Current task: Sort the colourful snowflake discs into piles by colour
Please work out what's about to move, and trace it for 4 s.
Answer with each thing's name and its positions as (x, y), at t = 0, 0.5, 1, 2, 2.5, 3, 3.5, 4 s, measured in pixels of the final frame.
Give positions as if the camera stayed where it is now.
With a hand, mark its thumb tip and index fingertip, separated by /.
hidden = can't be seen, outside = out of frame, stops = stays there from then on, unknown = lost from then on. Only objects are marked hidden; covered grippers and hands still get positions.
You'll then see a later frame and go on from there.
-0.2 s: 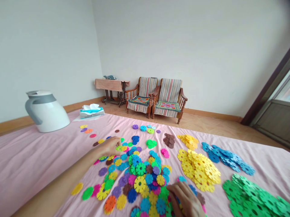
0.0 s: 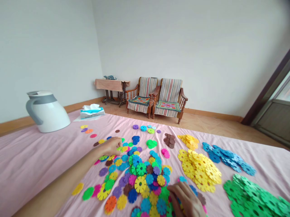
lime green snowflake disc: (120, 145) (121, 146) (121, 146) (148, 129) (153, 129) stops
left hand: (122, 154)/(119, 148) (120, 154)/(121, 149) (121, 155)/(122, 151) (147, 134)/(147, 130) (154, 130)/(152, 128) (121, 137)/(124, 137) (109, 150)/(110, 146) (114, 147)/(114, 144)

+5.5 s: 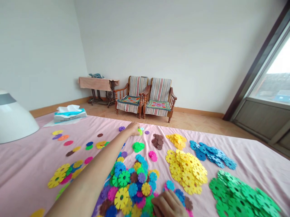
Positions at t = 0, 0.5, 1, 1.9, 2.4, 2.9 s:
left hand: (142, 131)/(140, 130) (124, 147)/(128, 146) (126, 199)/(136, 192) (133, 172)/(130, 172) (134, 173)/(132, 169) (132, 175)/(131, 171)

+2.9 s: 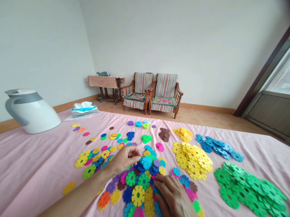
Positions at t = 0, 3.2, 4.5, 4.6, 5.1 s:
light blue snowflake disc: (145, 162) (139, 125) stops
left hand: (142, 160)/(141, 157) (134, 129)/(141, 122) (126, 184)/(133, 176) (128, 181)/(135, 170) (98, 162)/(102, 151)

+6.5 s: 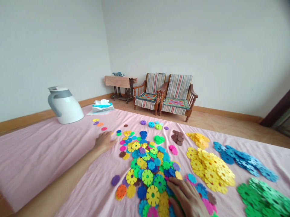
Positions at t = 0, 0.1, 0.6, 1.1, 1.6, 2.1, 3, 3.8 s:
left hand: (116, 139)/(115, 133) (118, 141)/(117, 135) (121, 134)/(125, 130) (126, 134)/(131, 132) (128, 129)/(132, 126) (135, 135)/(141, 136) (154, 152)/(156, 144) (134, 141)/(140, 140)

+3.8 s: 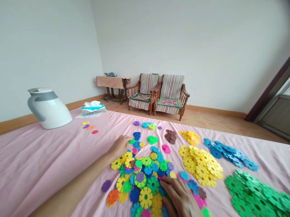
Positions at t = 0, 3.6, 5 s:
left hand: (127, 143)/(133, 142) (152, 130)/(158, 125) (131, 151)/(135, 152)
right hand: (165, 196)/(159, 184) (163, 193)/(160, 183) (148, 166)/(144, 165)

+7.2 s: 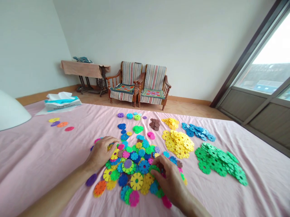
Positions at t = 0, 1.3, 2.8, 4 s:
large green snowflake disc: (154, 169) (213, 157) stops
left hand: (117, 143)/(120, 144) (127, 152)/(129, 150) (127, 151)/(131, 150) (118, 144)/(122, 145)
right hand: (156, 170)/(154, 167) (162, 191)/(160, 181) (143, 202)/(138, 166) (136, 171)/(133, 168)

